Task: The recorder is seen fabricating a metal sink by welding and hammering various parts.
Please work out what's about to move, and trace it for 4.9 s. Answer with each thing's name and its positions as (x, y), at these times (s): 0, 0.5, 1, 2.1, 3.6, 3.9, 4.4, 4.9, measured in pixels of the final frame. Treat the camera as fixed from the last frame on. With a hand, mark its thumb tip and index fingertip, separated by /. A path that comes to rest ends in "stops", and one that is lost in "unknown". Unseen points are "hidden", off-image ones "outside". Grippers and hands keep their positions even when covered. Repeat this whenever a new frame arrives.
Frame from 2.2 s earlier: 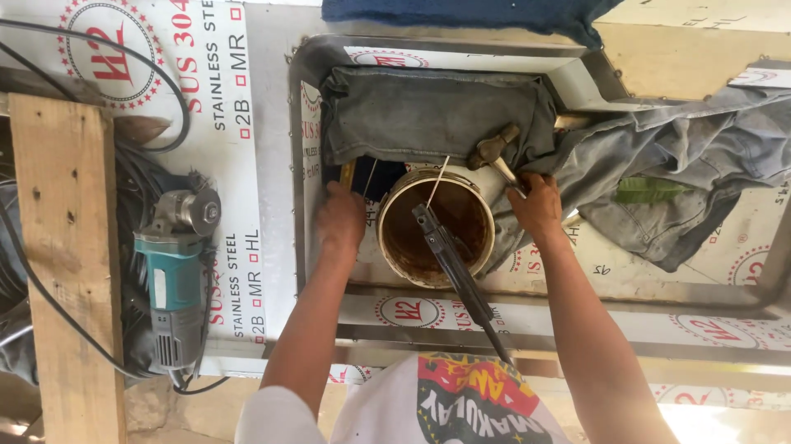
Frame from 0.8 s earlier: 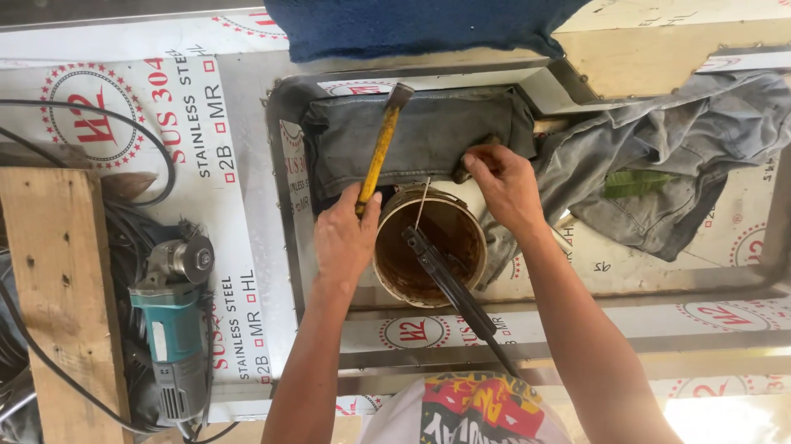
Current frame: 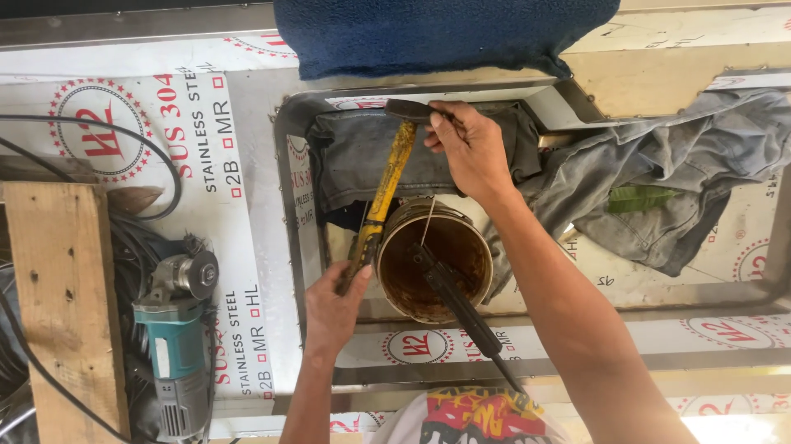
yellow-handled hammer: (382, 197) (378, 198) (344, 239) (398, 206) (409, 191) stops
black welding electrode holder: (456, 300) (456, 300) (456, 300) (456, 300) (456, 300) (456, 300) (456, 300) (497, 290)
left hand: (367, 271)/(358, 268) (359, 267)/(341, 258) (344, 301)/(324, 295) (402, 276)/(387, 250) (415, 269)/(409, 249) stops
right hand: (435, 119)/(431, 106) (436, 140)/(439, 129) (482, 194)/(493, 187) (390, 129)/(395, 139) (443, 124)/(436, 72) (443, 127)/(421, 84) (450, 272)/(460, 249) (495, 318)/(514, 258)

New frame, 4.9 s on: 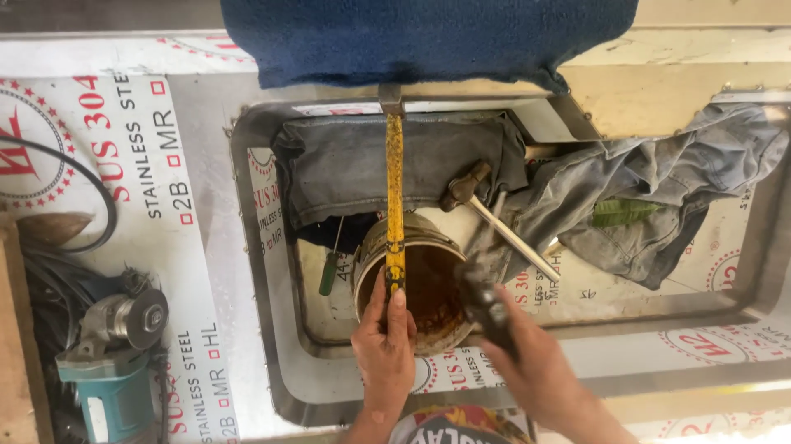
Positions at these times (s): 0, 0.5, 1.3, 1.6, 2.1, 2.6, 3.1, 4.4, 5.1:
yellow-handled hammer: (395, 203) (402, 203) (400, 205) (400, 204) (400, 205) (399, 204) (400, 235) (399, 208) (406, 220)
black welding electrode holder: (489, 314) (519, 190) (455, 185) (452, 184) (451, 181) (451, 180) (445, 181) (488, 206) (536, 268)
right hand: (487, 344)/(506, 279) (516, 225)/(516, 201) (452, 202)/(464, 205) (450, 202)/(463, 205) (450, 201)/(461, 203) (451, 200)/(463, 202) (448, 206)/(443, 194) (487, 232)/(502, 218) (516, 261)/(541, 253)

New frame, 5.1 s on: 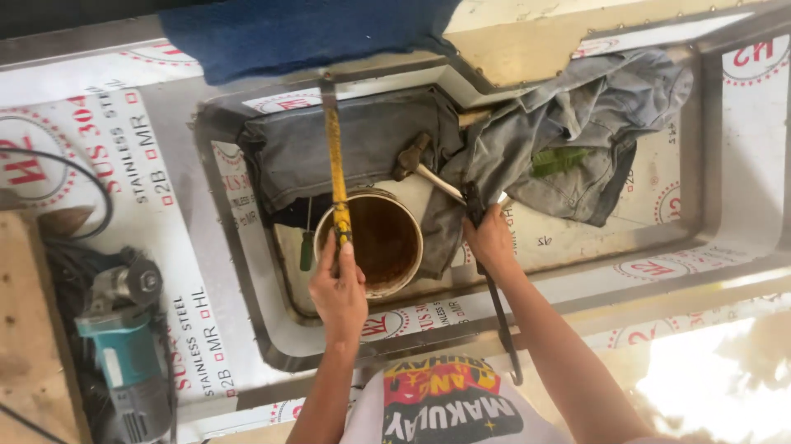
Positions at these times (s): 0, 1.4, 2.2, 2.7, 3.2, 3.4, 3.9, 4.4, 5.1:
yellow-handled hammer: (337, 176) (385, 100) (388, 94) (443, 69) (388, 105) (363, 106) (374, 83) (369, 81) (380, 137)
right hand: (468, 225)/(490, 214) (363, 99)/(393, 104) (366, 93)/(399, 98) (399, 109)/(406, 95) (369, 115)/(387, 120) (347, 98)/(369, 106) (357, 79)/(372, 83) (354, 81)/(378, 91) (363, 120)/(369, 142)

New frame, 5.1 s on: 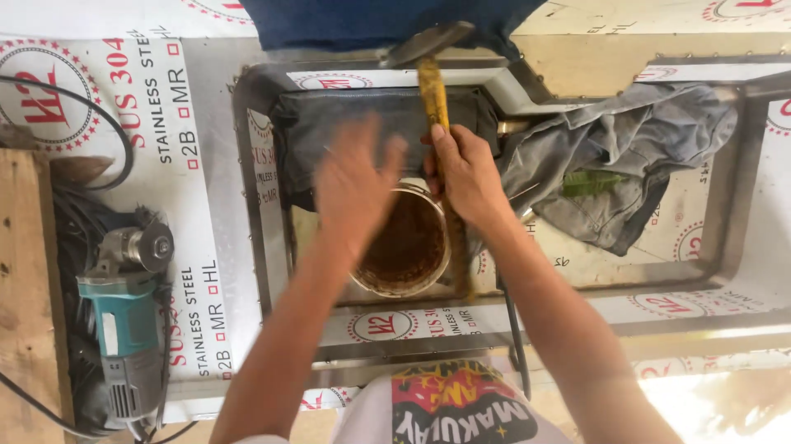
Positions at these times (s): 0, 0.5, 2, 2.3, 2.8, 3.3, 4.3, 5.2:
yellow-handled hammer: (444, 154) (328, 221) (288, 85) (293, 89) (301, 91) (313, 105) (424, 266) (297, 264)
left hand: (391, 145)/(365, 120) (347, 258)/(349, 256) (222, 196)/(202, 206) (221, 199)/(199, 206) (220, 198)/(200, 206) (224, 199)/(205, 206) (363, 166)/(364, 154) (321, 307)/(321, 293)
right hand: (433, 136)/(429, 156) (430, 177)/(426, 179) (254, 89)/(291, 86) (262, 91)/(299, 87) (274, 95)/(311, 90) (283, 104)/(318, 103) (410, 226)/(422, 256) (308, 95)/(270, 61)

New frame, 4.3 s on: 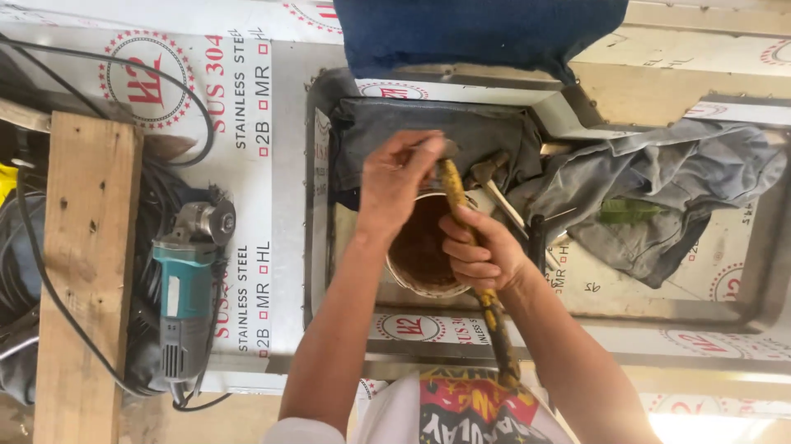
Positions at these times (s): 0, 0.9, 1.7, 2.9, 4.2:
yellow-handled hammer: (472, 247) (352, 237) (369, 196) (374, 187) (375, 183)
black welding electrode holder: (536, 247) (536, 247) (536, 247) (536, 247) (537, 219)
left hand: (428, 147)/(428, 139) (370, 277)/(370, 267) (375, 244)/(377, 221) (371, 263)/(364, 234) (367, 256)/(365, 240)
right hand: (464, 208)/(472, 238) (380, 88)/(353, 56) (591, 225)/(587, 219) (363, 154)/(371, 180) (533, 251)/(543, 222)

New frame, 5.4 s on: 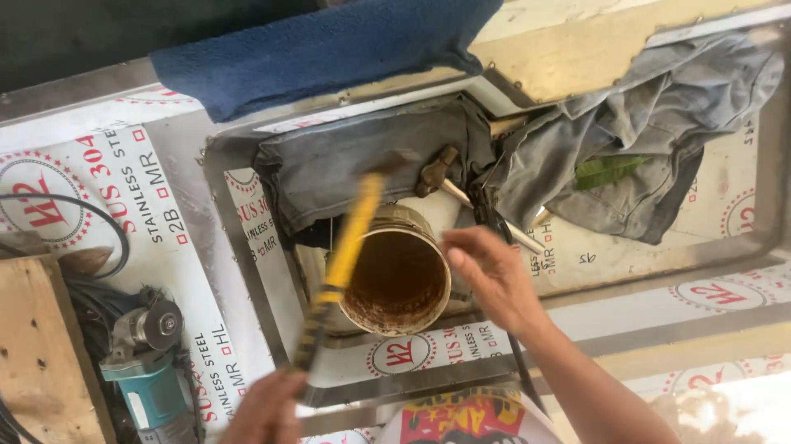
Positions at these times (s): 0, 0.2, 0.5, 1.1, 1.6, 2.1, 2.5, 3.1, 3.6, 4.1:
yellow-handled hammer: (342, 263) (491, 233) (540, 197) (478, 129) (474, 155) (440, 193) (432, 196) (431, 189) (433, 187) (438, 196)
left hand: (300, 396)/(300, 369) (437, 373)/(429, 333) (368, 128)/(311, 63) (362, 66)/outside (374, 84)/(347, 9) (432, 277)/(417, 252) (441, 289)/(425, 258) (449, 282)/(420, 248) stops
right hand: (451, 250)/(448, 229) (475, 216)/(465, 198) (516, 187)/(528, 175) (460, 126)/(484, 132) (452, 139)/(468, 155) (445, 141)/(429, 171) (440, 146)/(422, 177) (436, 136)/(420, 171) (441, 138)/(424, 171) (444, 144)/(427, 177)

